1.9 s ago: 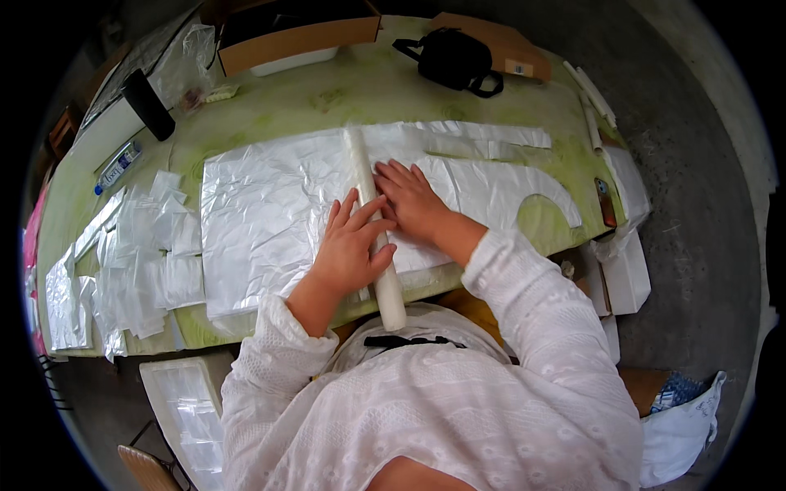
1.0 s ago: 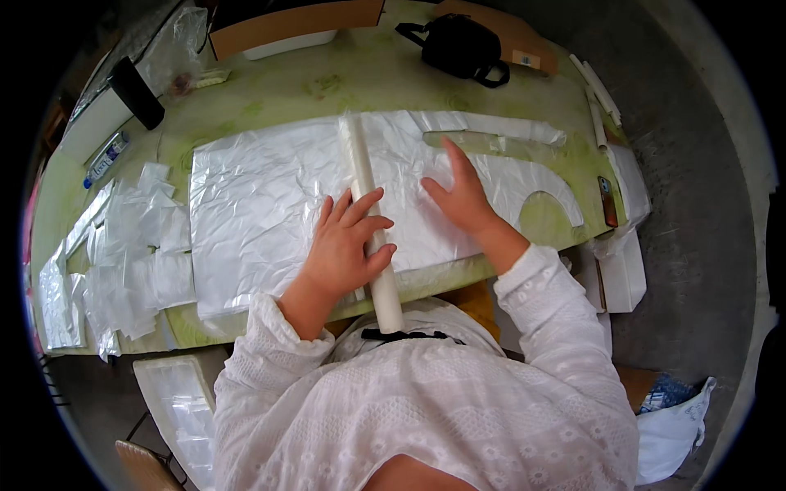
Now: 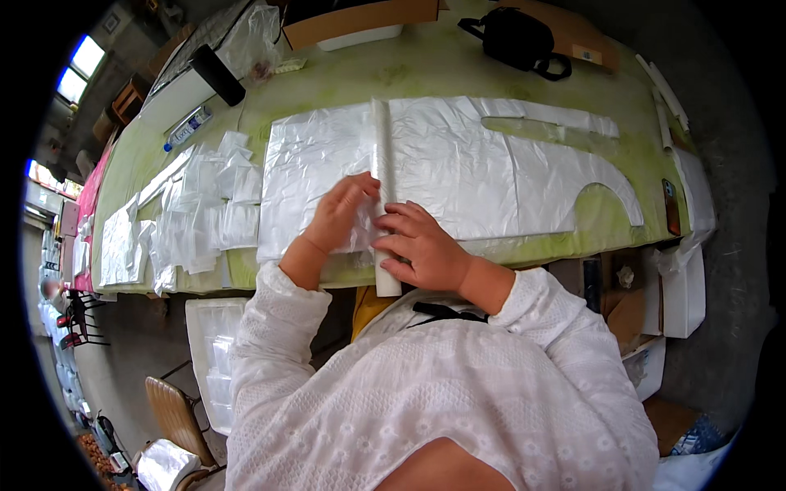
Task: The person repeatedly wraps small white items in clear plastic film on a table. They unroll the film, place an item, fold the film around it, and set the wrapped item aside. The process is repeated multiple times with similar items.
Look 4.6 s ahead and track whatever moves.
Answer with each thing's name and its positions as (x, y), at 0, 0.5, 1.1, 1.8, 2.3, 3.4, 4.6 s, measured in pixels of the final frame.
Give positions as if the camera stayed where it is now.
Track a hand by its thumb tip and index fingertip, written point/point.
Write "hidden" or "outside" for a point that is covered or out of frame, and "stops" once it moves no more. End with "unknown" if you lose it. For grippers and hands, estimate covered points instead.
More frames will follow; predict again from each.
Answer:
white rolling tube: (384, 196) (370, 196) (311, 198) (257, 179) (391, 199) (468, 174) (492, 165)
thin white plastic apron: (375, 172) (362, 185) (309, 175) (259, 168) (378, 169) (408, 200) (419, 206)
left hand: (359, 186)/(371, 186) (323, 159)/(322, 141) (318, 224)/(313, 200) (271, 199)/(242, 174) (382, 176)/(353, 152) (416, 172)/(415, 161) (397, 260)/(400, 222)
right hand: (386, 263)/(378, 245) (357, 260)/(353, 244) (405, 295)/(401, 289) (416, 292)/(414, 288) (414, 275)/(413, 232) (522, 243)/(522, 211) (438, 235)/(435, 228)

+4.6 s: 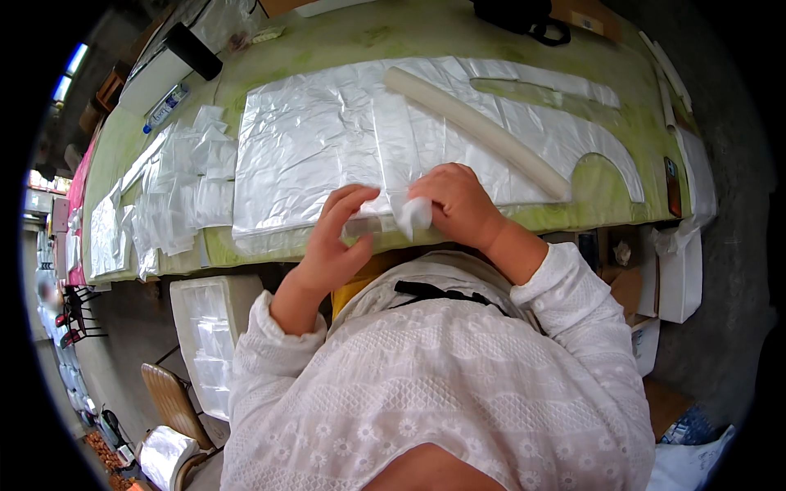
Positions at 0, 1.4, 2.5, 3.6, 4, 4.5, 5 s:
thin white plastic apron: (400, 172) (412, 211) (393, 179) (319, 231) (210, 177) (212, 182) (214, 198)
left hand: (375, 230)/(378, 189) (410, 255)/(410, 194) (412, 211)/(401, 167) (321, 242)/(335, 221) (217, 167)/(227, 153) (221, 173)/(228, 163) (382, 159)/(396, 141)
right hand: (421, 203)/(418, 196) (449, 226)/(437, 205) (419, 182)/(415, 152) (425, 250)/(419, 227) (424, 244)/(418, 228) (469, 203)/(464, 182) (490, 210)/(502, 174)

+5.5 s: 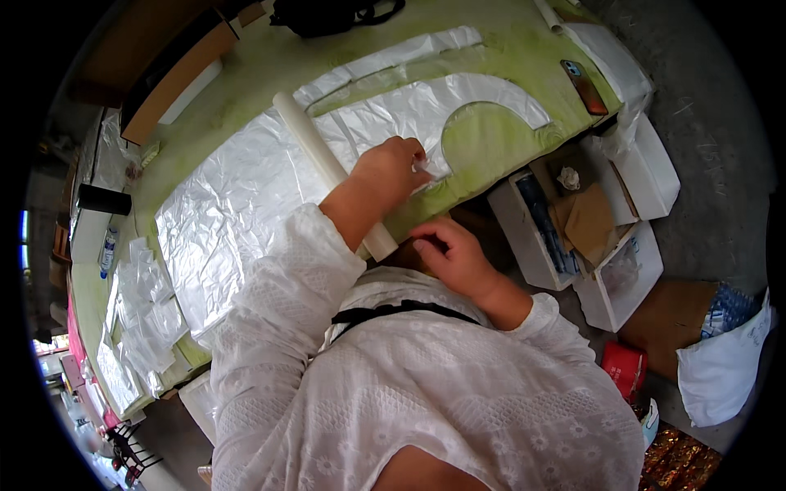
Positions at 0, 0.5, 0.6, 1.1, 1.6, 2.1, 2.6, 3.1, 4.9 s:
white rolling tube: (329, 169) (329, 169) (329, 169) (329, 169) (329, 169) (329, 169) (294, 185) (266, 217) (233, 244)
thin white plastic apron: (350, 145) (347, 144) (346, 139) (356, 154) (305, 195) (296, 173) (293, 174) (286, 187) (258, 214)
left hand: (422, 177)/(415, 159) (403, 150)/(402, 154) (397, 144)/(397, 150) (350, 111)/(332, 99) (260, 219)/(238, 187) (322, 203)/(308, 174) (329, 195)/(319, 172) (299, 241)/(288, 208) (249, 265)/(244, 257)
right hand: (417, 246)/(414, 233) (444, 200)/(442, 190) (436, 170)/(433, 157) (421, 119)/(422, 81) (450, 101)/(455, 83) (373, 191)/(360, 163) (327, 250)/(316, 238) (285, 167)/(277, 142) (301, 266)/(289, 261)

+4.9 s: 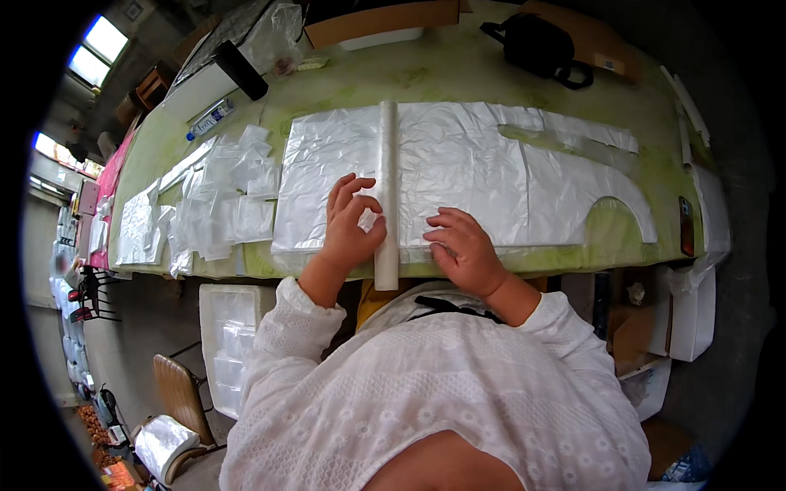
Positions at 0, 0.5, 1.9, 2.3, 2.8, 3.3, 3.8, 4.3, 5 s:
white rolling tube: (388, 194) (320, 186) (442, 190) (493, 257) (540, 237) (489, 152) (499, 168) stops
thin white plastic apron: (382, 178) (321, 163) (434, 159) (426, 169) (420, 187) (431, 189) (435, 235) (441, 250) (428, 196)
left hand: (381, 219)/(384, 210) (330, 217)/(325, 181) (449, 173)/(411, 133) (412, 130)/(402, 115) (418, 159)/(422, 142) (461, 250)/(447, 203) (405, 257)/(431, 226) (422, 254)/(432, 228) (423, 224)/(404, 190)
right hand: (435, 249)/(428, 239) (432, 247)/(429, 235) (443, 266)/(445, 236) (548, 358)/(545, 327) (571, 312)/(572, 289) (528, 196)/(537, 172) (469, 263)/(447, 236) (451, 257)/(447, 241) (440, 201)/(449, 202)

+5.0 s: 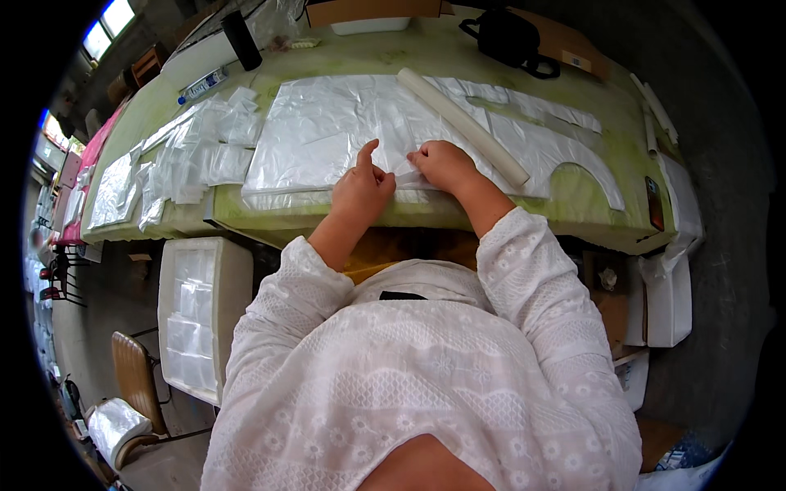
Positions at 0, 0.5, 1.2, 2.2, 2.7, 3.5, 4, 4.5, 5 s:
white rolling tube: (467, 125) (467, 125) (467, 125) (467, 125) (467, 125) (467, 125) (467, 125) (467, 143) (457, 142)
thin white plastic apron: (398, 153) (405, 154) (431, 178) (441, 153) (436, 147) (293, 166) (232, 164) (225, 164) (254, 147)
thin white plastic apron: (430, 129) (430, 129) (430, 129) (430, 129) (430, 129) (430, 129) (430, 129) (430, 129) (460, 136)
left hand: (392, 177)/(376, 147) (420, 190)/(400, 144) (412, 220)/(427, 182) (435, 168)/(439, 139) (419, 221)/(415, 197) (288, 174)/(276, 149) (239, 168)/(244, 160) (238, 167)/(235, 155) (472, 166)/(489, 141)
right hand: (409, 158)/(418, 164) (412, 168)/(418, 174) (445, 195)/(436, 179) (447, 164)/(451, 160) (441, 162)/(444, 148) (445, 202)/(445, 198) (446, 202)/(445, 199) (465, 216)/(470, 189) (520, 178)/(521, 169)

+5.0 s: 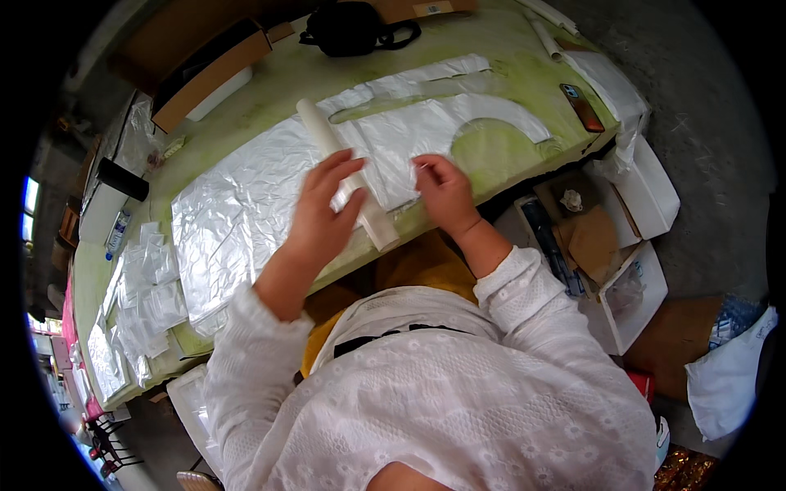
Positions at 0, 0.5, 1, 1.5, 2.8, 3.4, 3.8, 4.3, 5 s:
white rolling tube: (346, 172) (346, 172) (346, 172) (346, 172) (301, 194) (286, 201) (289, 201) (278, 205) (213, 236)
thin white plastic apron: (338, 166) (357, 153) (360, 150) (309, 192) (284, 183) (332, 181) (325, 183) (274, 192) (219, 219)
left hand: (359, 195)/(360, 162) (416, 162)/(411, 160) (403, 141)/(398, 132) (245, 208)/(221, 194) (328, 210)/(321, 185) (302, 226)/(289, 202) (309, 231)/(293, 200) (268, 206)/(264, 184) (225, 259)/(230, 239)
right hand: (418, 173)/(415, 162) (459, 157)/(459, 148) (422, 129)/(421, 101) (376, 180)/(374, 169) (329, 174)/(321, 149) (469, 80)/(484, 62) (345, 135)/(360, 105) (276, 236)/(263, 230) (344, 192)/(338, 188)

